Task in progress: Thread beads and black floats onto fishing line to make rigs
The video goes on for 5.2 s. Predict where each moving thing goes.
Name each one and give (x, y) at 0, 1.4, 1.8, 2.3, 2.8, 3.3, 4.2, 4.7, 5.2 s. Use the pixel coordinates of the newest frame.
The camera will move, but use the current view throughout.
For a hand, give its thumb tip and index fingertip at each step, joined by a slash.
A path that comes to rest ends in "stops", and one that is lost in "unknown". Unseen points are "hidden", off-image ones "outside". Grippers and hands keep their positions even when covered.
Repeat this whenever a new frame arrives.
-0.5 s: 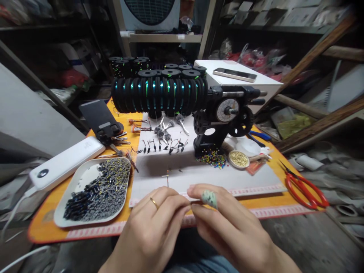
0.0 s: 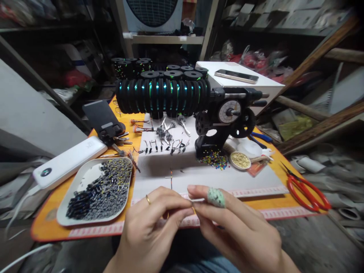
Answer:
fishing line rig with black float: (172, 187) (176, 185) (172, 186) (179, 189) (171, 191) (171, 187) (178, 186) (182, 194) (182, 185)
left hand: (208, 203)/(216, 208) (207, 204)/(208, 212) (205, 205)/(218, 207) (204, 206)/(205, 210) (204, 208)/(208, 213) (208, 211)/(218, 213) (211, 210)/(210, 217) (213, 213)/(217, 217) (206, 205)/(219, 202)
right hand: (225, 211)/(215, 207) (218, 211)/(209, 218) (219, 202)/(216, 210) (217, 201)/(207, 204) (218, 204)/(214, 208) (218, 209)/(217, 214) (209, 209)/(211, 223) (222, 214)/(212, 214) (226, 208)/(223, 210)

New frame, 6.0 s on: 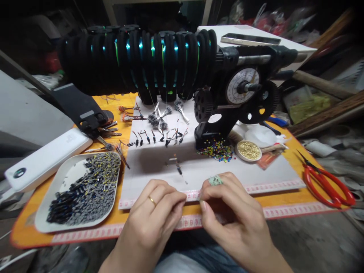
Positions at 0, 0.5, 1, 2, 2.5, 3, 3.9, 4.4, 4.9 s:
fishing line rig with black float: (180, 171) (195, 168) (190, 170) (198, 170) (190, 173) (180, 199) (163, 220) (162, 201) (161, 194)
left hand: (202, 200)/(213, 198) (198, 193)/(204, 198) (195, 197)/(202, 199) (194, 194)/(200, 198) (194, 198)/(204, 203) (224, 219)/(236, 218) (221, 236)/(232, 261) (215, 212)/(225, 234) (212, 196)/(220, 205)
right hand: (230, 200)/(227, 205) (228, 194)/(223, 196) (227, 195)/(223, 196) (238, 194)/(234, 195) (240, 202)/(238, 203) (238, 250)/(239, 247) outside (221, 263)/(223, 266) (251, 272)/outside

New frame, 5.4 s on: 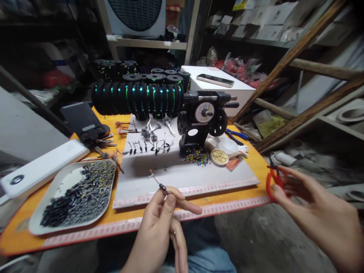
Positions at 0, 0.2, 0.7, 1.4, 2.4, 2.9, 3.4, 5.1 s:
fishing line rig with black float: (163, 187) (170, 189) (171, 192) (172, 190) (141, 205) (144, 203) (145, 203) (155, 203)
red-handled scissors: (275, 179) (230, 246) (211, 262) (210, 258) (200, 271) outside outside (273, 185)
left hand: (196, 189)/(207, 198) (198, 194)/(208, 204) (198, 196)/(206, 207) (198, 194)/(207, 209) (166, 240)/(170, 252) (166, 233)/(175, 245) (166, 232)/(177, 245) (183, 243)/(194, 250)
right hand: (294, 186)/(295, 168) (246, 250)/(233, 220) outside/(208, 271) outside/(202, 263) outside/(196, 258) unknown

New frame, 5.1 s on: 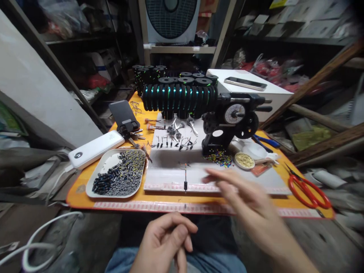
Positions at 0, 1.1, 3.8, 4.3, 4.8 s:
fishing line rig with black float: (185, 185) (196, 171) hidden (186, 173) (181, 174)
left hand: (211, 221)/(218, 232) (201, 176)/(204, 167) (159, 180)/(160, 186) (156, 181)/(159, 181) (185, 206)/(189, 209)
right hand: (243, 180)/(231, 170) (215, 163)/(213, 171) unknown

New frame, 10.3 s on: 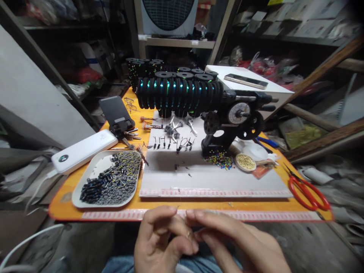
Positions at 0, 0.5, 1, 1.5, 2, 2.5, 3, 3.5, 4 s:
fishing line rig with black float: (171, 168) (170, 169) (177, 180) (180, 183) (184, 185) (183, 176) (192, 183) (187, 185) (174, 187)
left hand: (211, 244)/(199, 211) (219, 247)/(219, 239) (209, 223)/(215, 228) (219, 240)/(207, 218) (221, 253)/(220, 227) (207, 217)/(219, 209) (203, 212)/(204, 196) (229, 213)/(238, 211) (208, 204)/(214, 215)

